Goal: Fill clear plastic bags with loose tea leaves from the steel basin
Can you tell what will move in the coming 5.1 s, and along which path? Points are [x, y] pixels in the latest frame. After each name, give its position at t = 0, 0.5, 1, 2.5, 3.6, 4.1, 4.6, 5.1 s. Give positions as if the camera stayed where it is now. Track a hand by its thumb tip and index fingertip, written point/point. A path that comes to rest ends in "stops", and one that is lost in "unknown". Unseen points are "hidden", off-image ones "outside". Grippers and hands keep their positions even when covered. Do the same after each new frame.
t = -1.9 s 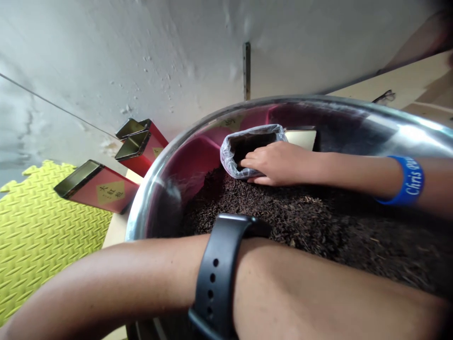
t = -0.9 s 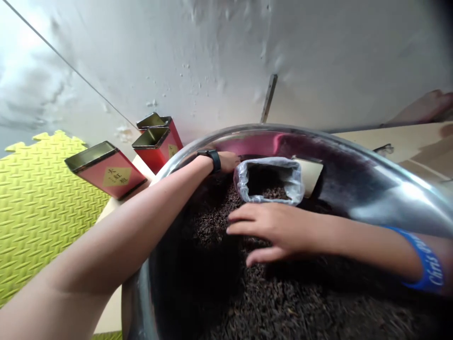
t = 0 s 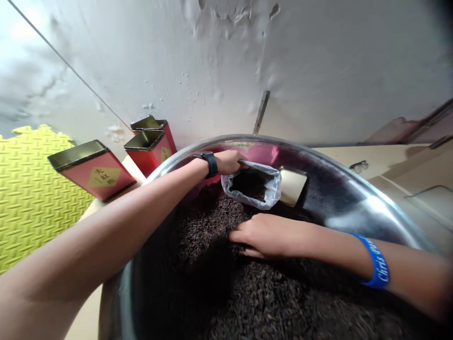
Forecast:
left hand: [242, 167]/[243, 171] [245, 167]/[243, 171] [250, 170]/[246, 174] [246, 170]/[246, 176] [245, 172]/[251, 176] [246, 174]/[251, 176] [246, 175]/[252, 175] [245, 174]/[256, 175]
right hand: [242, 255]/[239, 246] [250, 192]/[246, 185] [248, 194]/[243, 188] [249, 205]/[242, 202] [252, 189]/[247, 185] [236, 254]/[229, 239] [245, 288]/[244, 265] [248, 194]/[244, 188]

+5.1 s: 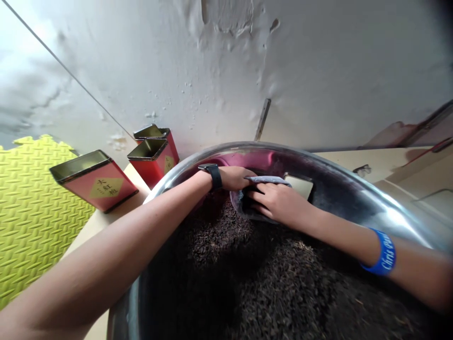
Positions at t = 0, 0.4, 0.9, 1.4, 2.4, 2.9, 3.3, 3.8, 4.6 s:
left hand: [252, 183]/[262, 183] [251, 186]/[259, 187] [249, 186]/[259, 187] [248, 187]/[259, 187] [261, 189]/[257, 191] [254, 185]/[252, 188] [257, 186]/[251, 189] [255, 183]/[248, 186] [258, 181]/[247, 183]
right hand: [256, 204]/[251, 197] [260, 298]/[243, 260] [247, 233]/[251, 226] [251, 284]/[242, 258] [252, 233]/[260, 230] [257, 207]/[252, 199] [257, 210]/[252, 200] [255, 213]/[247, 203] [260, 315]/[247, 265]

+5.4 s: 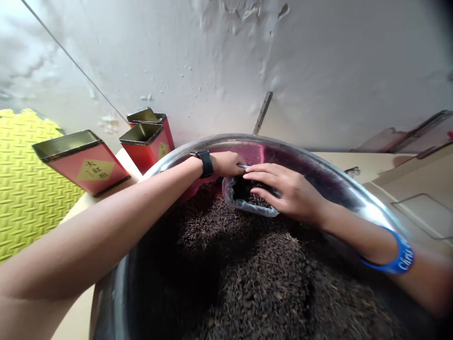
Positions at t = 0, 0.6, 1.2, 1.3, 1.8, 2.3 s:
right hand: [260, 189]/[247, 179] [263, 195]/[250, 195] [265, 199]/[247, 197] [264, 200]/[246, 198] [267, 195]/[247, 190] [266, 191]/[253, 191]

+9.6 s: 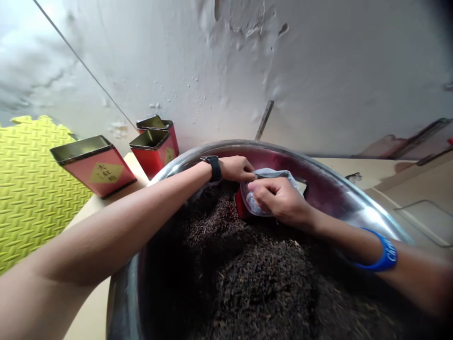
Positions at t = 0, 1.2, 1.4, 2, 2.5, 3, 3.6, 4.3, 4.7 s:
left hand: [255, 180]/[249, 183] [261, 183]/[252, 185] [261, 182]/[251, 185] [259, 181]/[249, 185] [258, 181]/[251, 185] [256, 179]/[251, 182] [255, 178]/[244, 182] [253, 178]/[241, 181] [252, 177]/[240, 178]
right hand: [250, 186]/[265, 206] [267, 174]/[277, 186] [266, 175]/[277, 187] [266, 175]/[271, 188] [268, 173]/[267, 184] [268, 173]/[267, 183] [270, 170]/[259, 170] [272, 176]/[256, 160] [267, 174]/[257, 155]

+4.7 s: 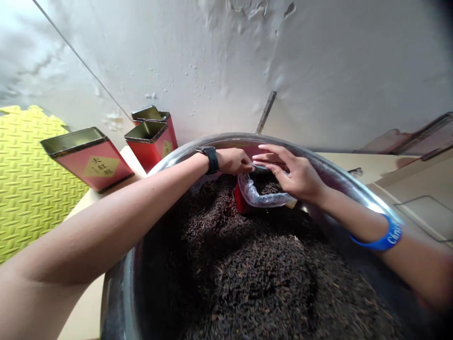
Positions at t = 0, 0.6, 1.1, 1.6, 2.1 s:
right hand: [269, 168]/[259, 148] [264, 174]/[256, 170] [264, 173]/[253, 170] [261, 179]/[262, 175] [263, 177]/[257, 179]

